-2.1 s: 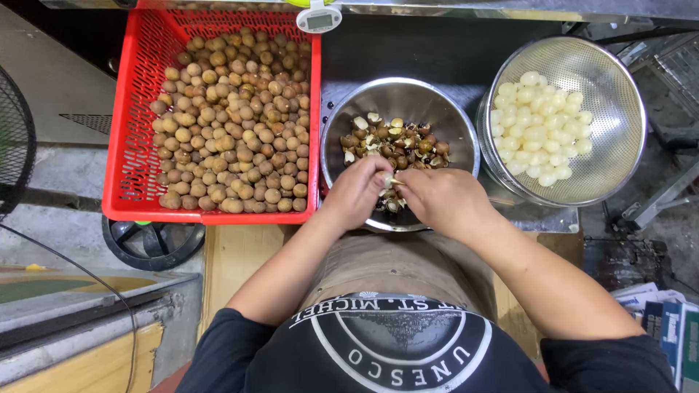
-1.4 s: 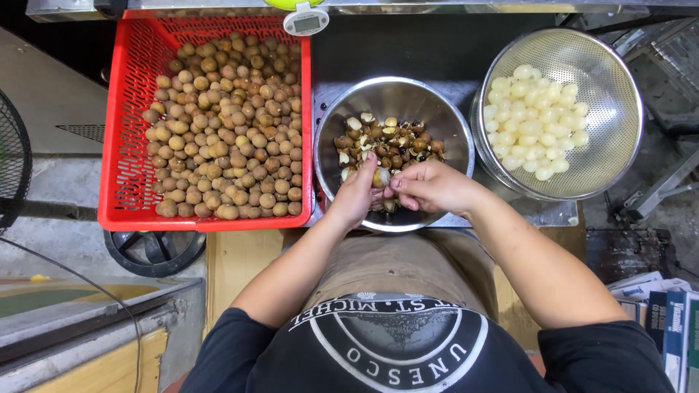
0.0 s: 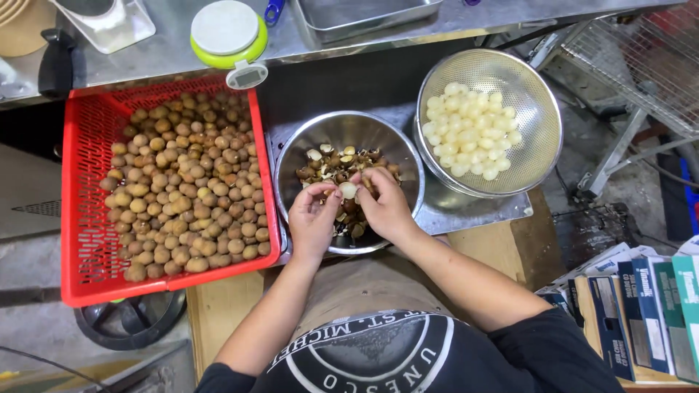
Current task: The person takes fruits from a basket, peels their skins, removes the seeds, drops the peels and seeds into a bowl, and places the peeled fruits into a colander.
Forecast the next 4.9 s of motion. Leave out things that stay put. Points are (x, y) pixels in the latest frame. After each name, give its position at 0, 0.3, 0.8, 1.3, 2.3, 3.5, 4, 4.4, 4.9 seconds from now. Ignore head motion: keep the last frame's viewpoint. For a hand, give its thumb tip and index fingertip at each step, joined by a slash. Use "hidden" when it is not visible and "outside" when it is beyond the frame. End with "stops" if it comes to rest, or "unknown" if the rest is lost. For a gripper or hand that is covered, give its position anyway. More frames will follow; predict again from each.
thin metal pitting tool: (367, 183) (431, 175) (443, 156) (379, 189) hidden hidden hidden (337, 189) (334, 198)
longan fruit: (347, 190) (413, 169) hidden hidden hidden hidden hidden hidden hidden
longan fruit: hidden hidden hidden hidden (298, 181) (340, 193) (331, 188) (322, 185) (327, 195)
left hand: (337, 195)/(333, 186) (392, 179)/(392, 169) (356, 192)/(360, 174) (192, 223)/(189, 211) (291, 192)/(294, 162) (330, 197)/(342, 190) (323, 195)/(332, 176) (321, 194)/(320, 171) (324, 197)/(329, 191)
right hand: (357, 183)/(358, 183) (416, 175)/(416, 165) (425, 168)/(424, 156) (389, 205)/(383, 189) (351, 209)/(331, 189) (355, 184)/(338, 174) (356, 185)/(354, 157) (348, 195)/(340, 192) (339, 207)/(345, 200)

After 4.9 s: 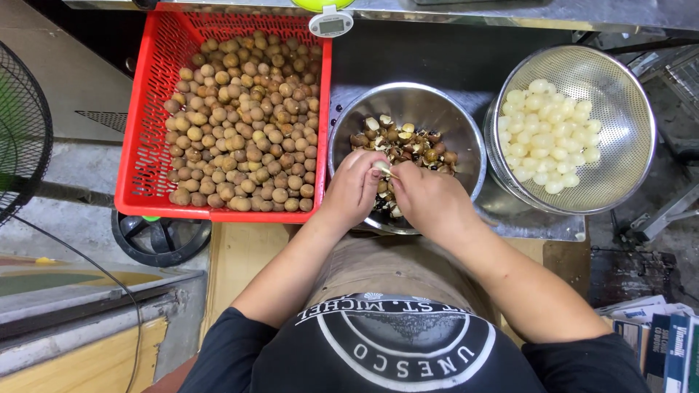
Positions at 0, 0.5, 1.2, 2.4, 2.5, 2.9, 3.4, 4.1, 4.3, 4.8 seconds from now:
thin metal pitting tool: (389, 172) (394, 174) (393, 175) (414, 159) (413, 162) hidden hidden hidden hidden hidden
longan fruit: (380, 168) (382, 171) (385, 173) (391, 164) (394, 166) (516, 123) hidden hidden hidden hidden
longan fruit: hidden hidden hidden hidden hidden hidden hidden (377, 165) (377, 166) (403, 193)
left hand: (377, 170)/(382, 165) (378, 174)/(386, 166) (380, 166)/(383, 180) (382, 156)/(388, 167) (388, 161)/(389, 171) (359, 174)/(350, 143) (276, 149)/(274, 135) (369, 169)/(381, 157) (375, 170)/(385, 159) (396, 187)/(405, 187)
right hand: (393, 182)/(400, 176) (398, 182)/(405, 178) (402, 184)/(398, 174) (401, 177)/(406, 171) (397, 176)/(403, 170) (515, 135)/(534, 122) (434, 172)/(428, 161) (403, 188)/(380, 159) (401, 184)/(380, 160) (418, 145)/(410, 128)

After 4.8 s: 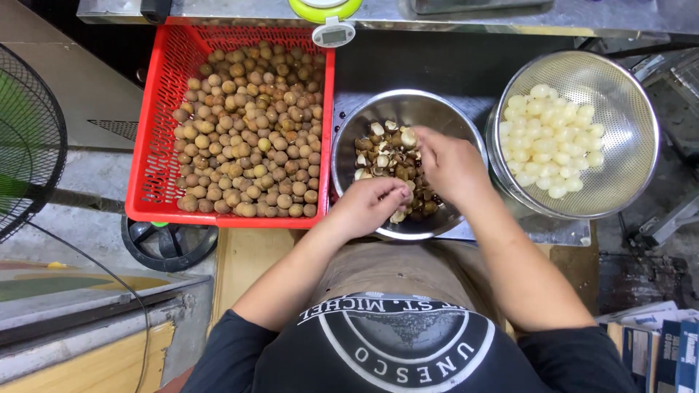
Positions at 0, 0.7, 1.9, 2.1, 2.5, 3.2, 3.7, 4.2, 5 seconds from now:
thin metal pitting tool: hidden (402, 165) (404, 176) (400, 173) (394, 182) (402, 183) (413, 178) (427, 174) (451, 169)
longan fruit: (406, 194) (388, 156) (393, 171) (391, 169) (383, 182) (394, 179) (405, 169) (403, 168) (422, 174)
left hand: (400, 189)/(408, 189) (384, 164)/(389, 142) (388, 173)/(394, 167) (391, 170)/(395, 164) (379, 148)/(394, 179) (392, 179)/(396, 177) (397, 172)/(401, 150) (394, 170)/(409, 162) (421, 186)/(428, 157)
right hand: (422, 147)/(413, 130) (413, 176)/(402, 169) (410, 183)/(412, 178) (408, 182)/(411, 180) (400, 189)/(405, 187) (404, 186)/(413, 194) (415, 178)/(416, 183) (413, 177)/(416, 190) (430, 170)/(427, 161)

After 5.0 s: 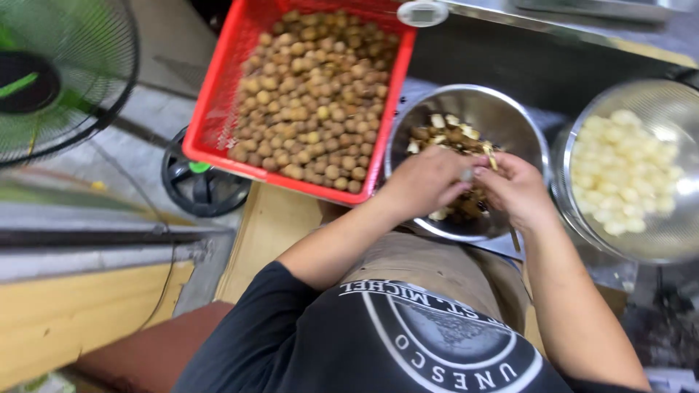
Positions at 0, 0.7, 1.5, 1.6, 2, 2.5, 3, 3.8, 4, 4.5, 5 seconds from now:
thin metal pitting tool: (497, 175) (607, 218) hidden hidden hidden (462, 159) (450, 159) (440, 181) (450, 178) hidden hidden
longan fruit: hidden hidden (434, 163) (436, 165) (431, 164) (435, 155) (436, 149) (423, 180) (435, 176) (437, 184) (443, 184)
left hand: (466, 187)/(480, 158) (297, 177)/(285, 167) (421, 164)/(435, 153) (425, 165)/(438, 154) (423, 161)/(434, 155) (425, 161)/(436, 141) (432, 160)/(436, 134) (426, 158)/(425, 186) (427, 163)/(436, 174) (436, 158)/(432, 190) (439, 171)/(427, 190)
right hand: (475, 172)/(473, 163) (654, 151)/(636, 148) (456, 189)/(443, 154) (459, 189)/(445, 155) (449, 180)/(438, 152) (463, 171)/(470, 153) (456, 172)/(451, 162) (444, 189)/(448, 187) (452, 188)/(459, 187) (456, 194)/(459, 189) (453, 195)/(454, 194)

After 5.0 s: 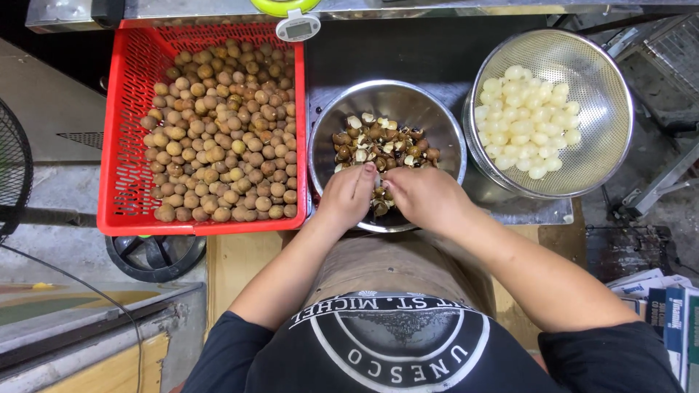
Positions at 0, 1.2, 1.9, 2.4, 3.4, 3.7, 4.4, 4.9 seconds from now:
thin metal pitting tool: hidden (405, 162) (406, 153) (429, 163) (508, 162) (459, 170) hidden hidden
longan fruit: (379, 179) (382, 166) (376, 158) (397, 161) hidden hidden hidden hidden
left hand: (370, 168)/(368, 188) (372, 173)/(380, 154) (369, 167)/(369, 147) (387, 172)/(384, 152) (239, 148)/(236, 134) (277, 164)/(276, 150) (351, 163)/(362, 149) (365, 174)/(377, 168)
right hand: (387, 188)/(389, 186) (395, 170)/(397, 171) (392, 159)/(391, 162) (408, 160)/(407, 155) (508, 123)/(492, 122) (453, 148)/(436, 147) (383, 183)/(359, 155) (388, 165)/(370, 146)

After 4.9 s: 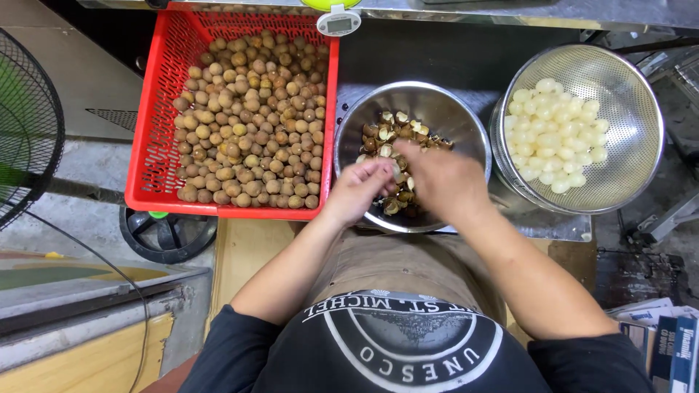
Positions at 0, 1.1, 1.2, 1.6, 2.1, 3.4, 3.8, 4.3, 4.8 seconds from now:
thin metal pitting tool: hidden (399, 161) (400, 163) (399, 167) (398, 173) (405, 173) (417, 172) (449, 185) (435, 172)
longan fruit: (392, 168) (388, 156) (389, 158) (385, 177) (391, 174) (399, 175) (402, 169) (419, 172) (415, 171)
left hand: (389, 172)/(400, 168) (388, 162)/(392, 148) (388, 160)/(393, 152) (389, 152)/(381, 186) (387, 163)/(396, 171) (396, 169)/(408, 168) (394, 172)/(405, 150) (411, 179)/(421, 166) (406, 181)/(410, 161)
right hand: (415, 165)/(400, 144) (405, 172)/(405, 163) (405, 176)/(409, 167) (407, 189)/(411, 185) (409, 184)/(410, 178) (413, 178)/(416, 191) (410, 180)/(414, 169) (427, 179)/(425, 180) (416, 180)/(415, 175)

